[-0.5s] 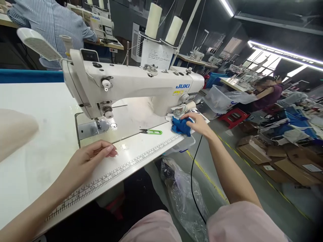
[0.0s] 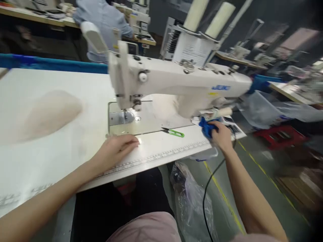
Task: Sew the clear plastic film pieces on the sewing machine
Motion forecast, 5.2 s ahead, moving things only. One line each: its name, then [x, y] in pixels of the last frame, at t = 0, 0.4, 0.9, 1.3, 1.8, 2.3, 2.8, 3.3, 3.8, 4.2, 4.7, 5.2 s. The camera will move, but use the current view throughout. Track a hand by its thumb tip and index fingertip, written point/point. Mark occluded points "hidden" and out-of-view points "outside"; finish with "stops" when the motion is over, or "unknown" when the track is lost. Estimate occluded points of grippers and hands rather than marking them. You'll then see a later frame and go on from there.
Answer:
clear plastic film piece: hidden hidden [114, 142] [117, 136] [121, 135] [112, 131] [118, 127] [118, 127] [117, 127] [116, 127] [114, 131] [114, 132]
left hand: [138, 143]/[138, 147] [114, 144]/[118, 143] [111, 162]/[115, 153] [116, 128]/[109, 127] [121, 131]/[116, 129] [118, 123]/[114, 121] [117, 125]/[113, 128] [116, 126]/[108, 130] [115, 126]/[108, 130] [115, 124]/[107, 129] [113, 124]/[121, 120] [114, 126]/[121, 122]
right hand: [214, 129]/[206, 124] [192, 130]/[188, 125] [124, 129]/[115, 130] [115, 135]/[120, 130] [127, 132]/[126, 131] [121, 125]/[123, 121] [122, 123]/[123, 120] [123, 122]/[124, 121] [124, 123]/[123, 122] [123, 122]/[120, 122] [125, 129]/[119, 136] [125, 132]/[121, 138]

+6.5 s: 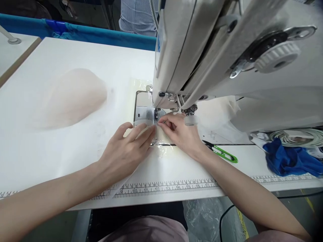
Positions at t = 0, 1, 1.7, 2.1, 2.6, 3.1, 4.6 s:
clear plastic film piece: [149, 136] [152, 134] [152, 133] [153, 133] [153, 131] [155, 122] [155, 127]
left hand: [152, 142]/[156, 131] [152, 132]/[158, 123] [151, 132]/[160, 123] [152, 131]/[159, 122] [137, 134]/[144, 140] [160, 121]/[149, 130] [151, 133]/[158, 124]
right hand: [161, 122]/[159, 123] [170, 131]/[161, 126] [171, 131]/[162, 125] [170, 130]/[162, 123] [169, 130]/[162, 133] [166, 118]/[165, 120] [164, 128]/[160, 125]

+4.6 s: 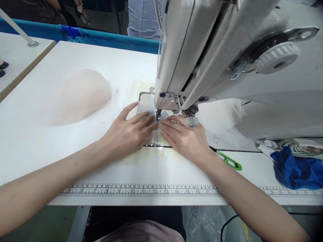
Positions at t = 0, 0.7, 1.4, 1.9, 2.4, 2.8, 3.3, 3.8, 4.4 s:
left hand: [151, 134]/[159, 126] [148, 134]/[157, 127] [149, 130]/[159, 123] [150, 133]/[148, 124] [142, 124]/[157, 123] [146, 129]/[161, 125] [148, 132]/[161, 125] [148, 130]/[160, 124] [148, 135]/[159, 127]
right hand: [165, 130]/[161, 126] [163, 132]/[160, 126] [163, 128]/[161, 120] [172, 128]/[162, 130] [156, 139]/[157, 137] [163, 128]/[162, 117] [163, 125]/[164, 116] [165, 127]/[163, 119] [162, 136]/[161, 130]

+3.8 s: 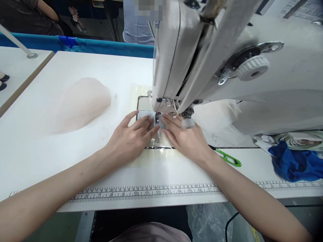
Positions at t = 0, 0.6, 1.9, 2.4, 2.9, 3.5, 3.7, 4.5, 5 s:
clear plastic film piece: [157, 128] [157, 130] [155, 128] [155, 125] [154, 125] [158, 155] [156, 150] [161, 163] [160, 175]
green thread snips: [227, 157] [227, 157] [227, 157] [227, 157] [227, 157] [227, 157] [227, 157] [227, 157] [212, 148]
left hand: [148, 133]/[159, 126] [148, 137]/[159, 129] [148, 132]/[158, 124] [149, 127]/[156, 120] [148, 125]/[154, 116] [155, 148]/[158, 145] [155, 148]/[158, 146] [161, 157]/[168, 150] [164, 157]/[161, 172]
right hand: [164, 129]/[162, 121] [162, 138]/[161, 132] [161, 137]/[160, 131] [161, 133]/[158, 126] [163, 132]/[160, 125] [169, 153]/[166, 151] [172, 143]/[167, 135] [174, 151]/[173, 143] [216, 158]/[207, 145]

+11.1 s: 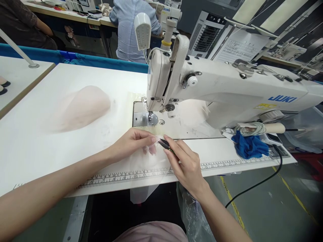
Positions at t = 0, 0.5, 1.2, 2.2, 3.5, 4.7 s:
green thread snips: [168, 147] [167, 147] [167, 147] [167, 147] [170, 163] [175, 147]
left hand: [160, 139]/[159, 151] [161, 139]/[159, 151] [161, 138]/[159, 151] [161, 139]/[158, 152] [158, 136]/[164, 146] [159, 139]/[166, 142]
right hand: [168, 150]/[164, 136] [169, 151]/[163, 137] [168, 150]/[164, 136] [168, 151]/[163, 136] [166, 154]/[155, 154] [164, 144]/[162, 134]

